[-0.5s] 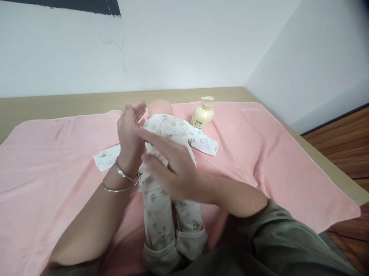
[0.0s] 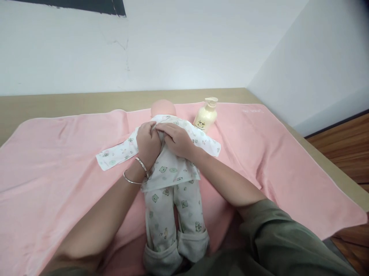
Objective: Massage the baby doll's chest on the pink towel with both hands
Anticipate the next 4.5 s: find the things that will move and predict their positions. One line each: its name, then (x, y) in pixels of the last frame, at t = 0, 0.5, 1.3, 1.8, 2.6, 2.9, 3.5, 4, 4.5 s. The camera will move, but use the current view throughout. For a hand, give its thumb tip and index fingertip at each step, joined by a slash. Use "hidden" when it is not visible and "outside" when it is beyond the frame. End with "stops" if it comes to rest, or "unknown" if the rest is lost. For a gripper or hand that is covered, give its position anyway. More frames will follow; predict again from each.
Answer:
left hand: (153, 129)/(158, 125) (158, 131)/(158, 124) (156, 131)/(156, 123) (157, 130)/(157, 123) (157, 129)/(160, 131) (165, 138)/(167, 132) (160, 132)/(162, 130) (157, 133)/(164, 132) (164, 135)/(162, 126)
right hand: (165, 135)/(152, 131) (163, 141)/(163, 126) (164, 139)/(159, 126) (161, 143)/(158, 129) (164, 140)/(164, 129) (171, 128)/(174, 119) (167, 135)/(165, 127) (164, 143)/(164, 127) (169, 129)/(171, 120)

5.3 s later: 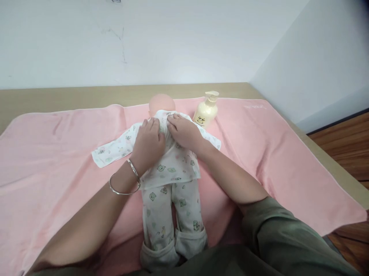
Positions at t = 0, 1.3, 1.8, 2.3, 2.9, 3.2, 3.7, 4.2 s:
left hand: (160, 132)/(162, 123) (153, 129)/(162, 128) (164, 135)/(163, 124) (155, 129)/(162, 130) unknown
right hand: (169, 123)/(166, 120) (164, 135)/(166, 120) (169, 125)/(168, 119) (162, 139)/(163, 124) (167, 125)/(159, 110) (171, 124)/(163, 110) (166, 128)/(169, 115) (169, 128)/(167, 128)

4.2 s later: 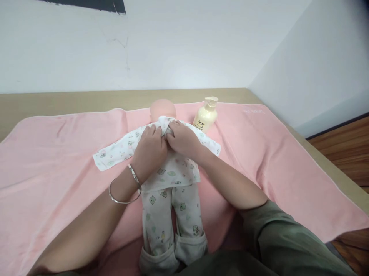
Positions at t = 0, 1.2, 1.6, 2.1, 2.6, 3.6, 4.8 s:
left hand: (161, 137)/(165, 137) (160, 134)/(162, 140) (154, 134)/(158, 140) (160, 134)/(163, 141) (155, 132)/(160, 134) (157, 130)/(159, 129) (158, 133)/(160, 131)
right hand: (170, 132)/(168, 131) (169, 128)/(169, 120) (164, 141)/(166, 130) (168, 130)/(170, 124) (163, 138)/(165, 125) (165, 134)/(167, 121) (166, 137)/(165, 129)

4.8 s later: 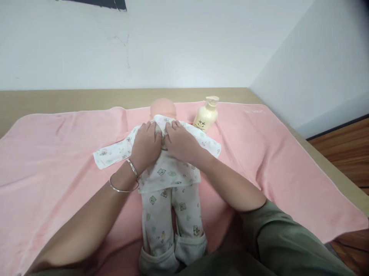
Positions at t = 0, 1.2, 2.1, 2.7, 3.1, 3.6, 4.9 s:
left hand: (158, 132)/(160, 130) (159, 132)/(161, 138) (156, 132)/(159, 137) (157, 131)/(159, 125) (158, 131)/(157, 123) (158, 131)/(158, 124) (154, 131)/(159, 133)
right hand: (166, 136)/(165, 128) (163, 138)/(166, 127) (163, 138)/(164, 125) (167, 132)/(165, 121) (167, 131)/(167, 119) (167, 131)/(168, 119) (162, 138)/(163, 125)

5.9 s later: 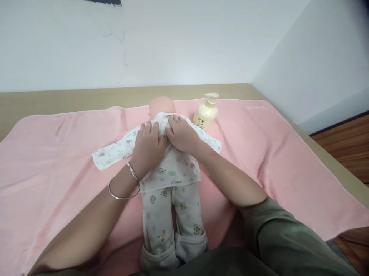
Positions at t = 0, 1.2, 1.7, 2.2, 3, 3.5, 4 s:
left hand: (162, 135)/(160, 126) (160, 136)/(163, 126) (161, 134)/(161, 127) (154, 129)/(159, 120) (152, 133)/(155, 123) stops
right hand: (168, 127)/(167, 122) (165, 130)/(169, 116) (169, 128)/(166, 126) (162, 139)/(158, 123) (161, 141)/(155, 122) (161, 138)/(159, 121) (165, 133)/(159, 115)

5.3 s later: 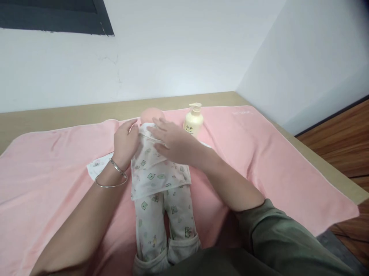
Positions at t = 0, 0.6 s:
left hand: (137, 125)/(141, 121) (181, 86)/(199, 96)
right hand: (158, 142)/(146, 131) (190, 96)/(191, 85)

